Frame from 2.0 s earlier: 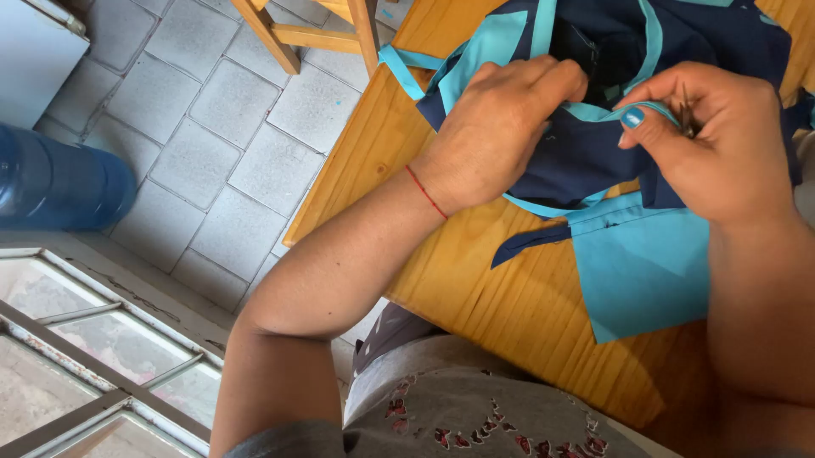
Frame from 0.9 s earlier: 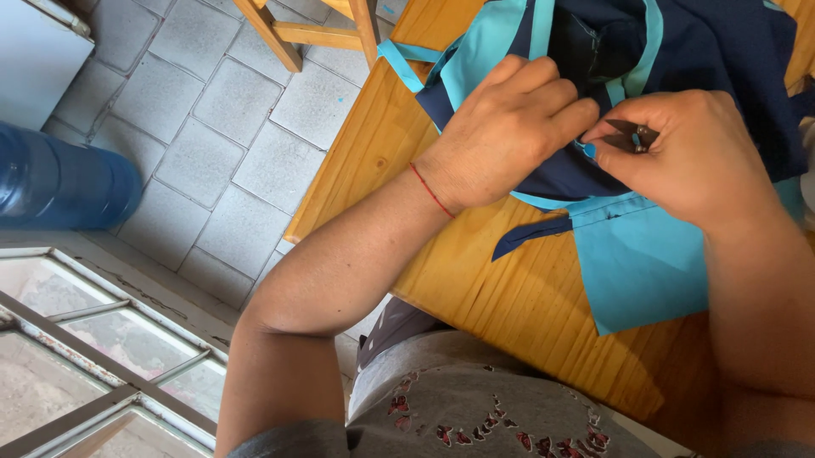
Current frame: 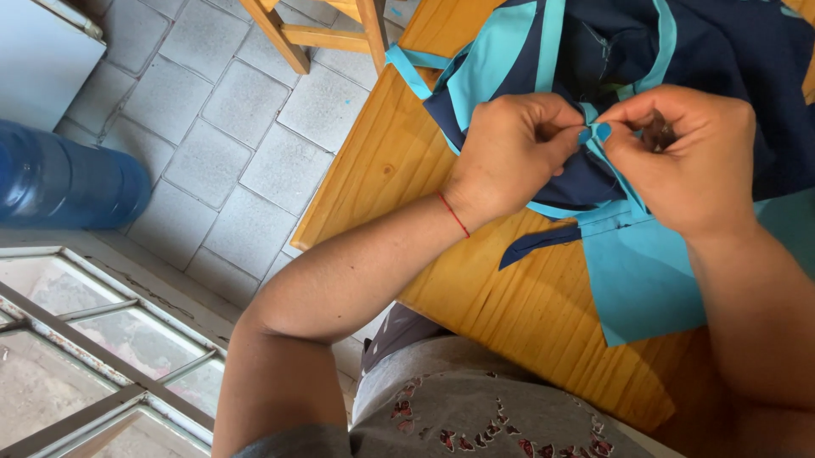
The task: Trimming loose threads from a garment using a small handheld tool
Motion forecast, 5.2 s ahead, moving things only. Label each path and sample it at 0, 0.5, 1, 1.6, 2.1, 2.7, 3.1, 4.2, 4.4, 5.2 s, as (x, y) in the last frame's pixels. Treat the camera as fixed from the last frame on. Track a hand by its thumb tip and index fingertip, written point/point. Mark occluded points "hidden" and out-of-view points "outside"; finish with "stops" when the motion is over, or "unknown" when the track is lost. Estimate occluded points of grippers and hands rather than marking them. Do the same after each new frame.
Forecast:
small metal thread snips: (657, 132) (658, 119) (646, 112) (616, 107) (613, 107) (612, 108) (610, 108) (598, 111) (644, 108) (656, 123)
left hand: (580, 130)/(577, 150) (591, 125)/(590, 133) (596, 133)/(595, 138) (585, 109)/(589, 106) (586, 110)/(590, 107) (587, 112)/(591, 109) (586, 111)/(589, 112) (584, 118)/(585, 121) (583, 111)/(584, 119) (591, 130)/(588, 121)
right hand: (610, 122)/(598, 128) (603, 112)/(608, 122) (599, 123)/(615, 110) (612, 106)/(627, 78) (609, 104)/(624, 79) (609, 109)/(621, 81) (609, 108)/(620, 78) (609, 109)/(606, 88) (626, 103)/(638, 69) (622, 118)/(608, 123)

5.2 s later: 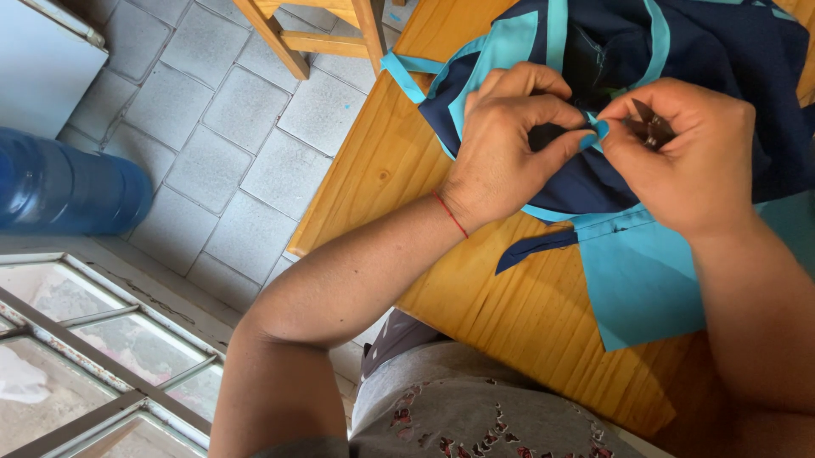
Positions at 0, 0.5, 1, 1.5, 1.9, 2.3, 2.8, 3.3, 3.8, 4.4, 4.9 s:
small metal thread snips: (651, 129) (654, 123) (607, 119) (608, 119) (607, 118) (603, 118) (592, 117) (611, 117) (603, 116) (593, 118) (588, 119)
left hand: (586, 136)/(582, 127) (589, 130)/(591, 131) (577, 114)/(576, 119) (576, 117)/(578, 118) (577, 117)/(578, 118) (579, 120)/(575, 126) (579, 121)/(577, 126) (577, 117)/(577, 123) (573, 116)/(573, 123) (572, 122)/(573, 130) (572, 125)/(573, 130)
right hand: (617, 124)/(603, 129) (608, 114)/(607, 123) (595, 123)/(619, 68) (597, 119)/(623, 68) (595, 118)/(621, 69) (592, 131)/(616, 66) (597, 126)/(601, 76) (605, 129)/(615, 79) (598, 126)/(615, 78) (594, 125)/(601, 84) (590, 126)/(594, 89)

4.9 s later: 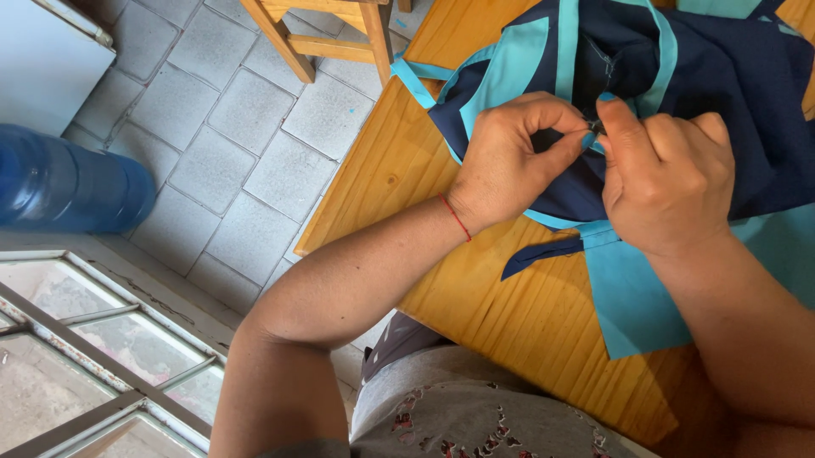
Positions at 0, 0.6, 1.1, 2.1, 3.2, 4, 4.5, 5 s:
small metal thread snips: (599, 129) (659, 140) (661, 139) (622, 129) (611, 126) (657, 141) (651, 146) (656, 112)
right hand: (601, 135)/(605, 99) (619, 130)/(609, 122) (634, 134)/(618, 132) (617, 138)/(642, 75) (603, 137)/(631, 76) (614, 126)/(613, 128) (611, 132)/(611, 128) (604, 122)/(648, 80)

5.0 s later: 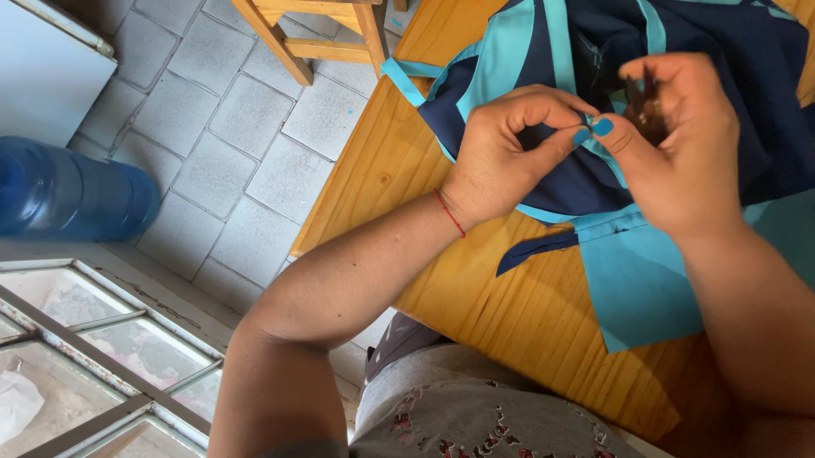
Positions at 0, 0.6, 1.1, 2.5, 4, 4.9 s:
small metal thread snips: (643, 104) (598, 118) (600, 119) (586, 119) (593, 121) (648, 131)
right hand: (591, 116)/(634, 72) (600, 126)/(612, 83) (601, 125)/(614, 86) (592, 122)/(599, 92) (591, 131)/(607, 87) (602, 119)/(593, 114)

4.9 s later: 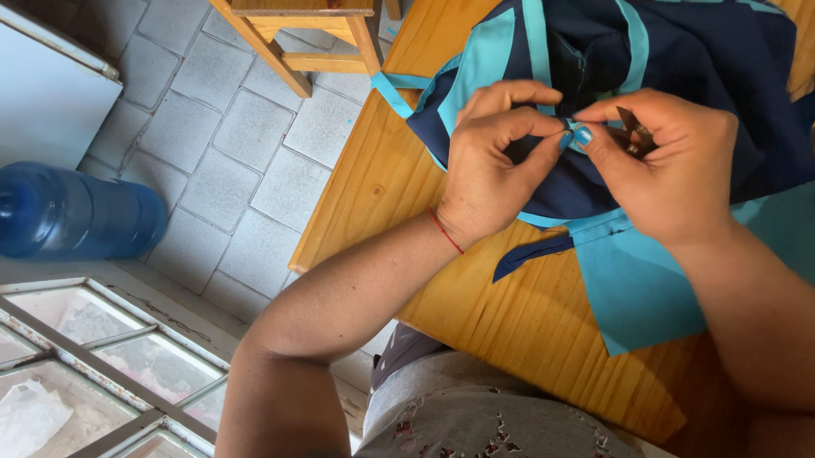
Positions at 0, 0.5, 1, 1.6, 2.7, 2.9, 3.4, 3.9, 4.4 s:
small metal thread snips: (634, 132) (638, 124) (640, 123) (595, 122) stops
right hand: (588, 121)/(579, 117) (592, 116)/(589, 124) (594, 114)/(590, 128) (582, 125)/(604, 84) (579, 125)/(600, 87) (581, 125)/(600, 86) (582, 129)/(602, 90) (581, 130)/(603, 92) (577, 128)/(596, 95)

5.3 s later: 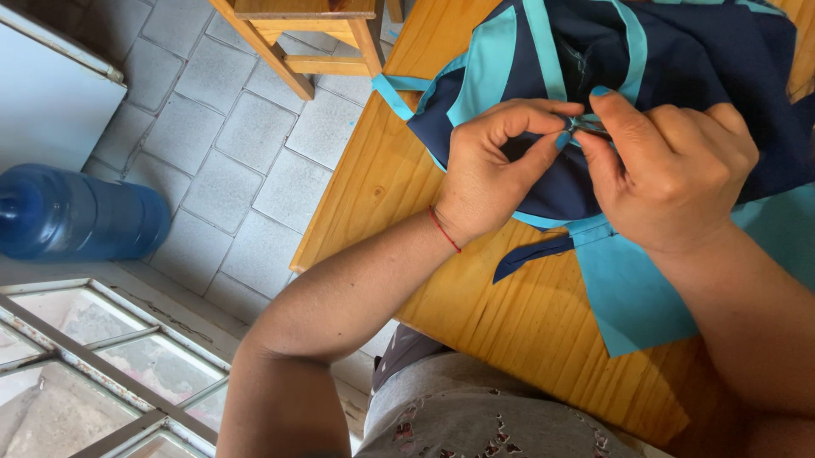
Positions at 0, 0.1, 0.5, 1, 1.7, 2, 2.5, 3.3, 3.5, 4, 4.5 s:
small metal thread snips: (593, 126) (593, 126) (597, 123) (594, 125) (594, 125) (595, 125) (594, 123) (581, 125) (581, 126) (632, 132) (637, 130)
right hand: (579, 133)/(603, 93) (579, 132)/(603, 92) (580, 134)/(603, 84) (578, 132)/(604, 90) (576, 132)/(607, 90) (576, 130)/(606, 91) (579, 129)/(603, 88) (577, 135)/(590, 91) (577, 133)/(591, 96) (590, 129)/(598, 86) (583, 122)/(598, 133)

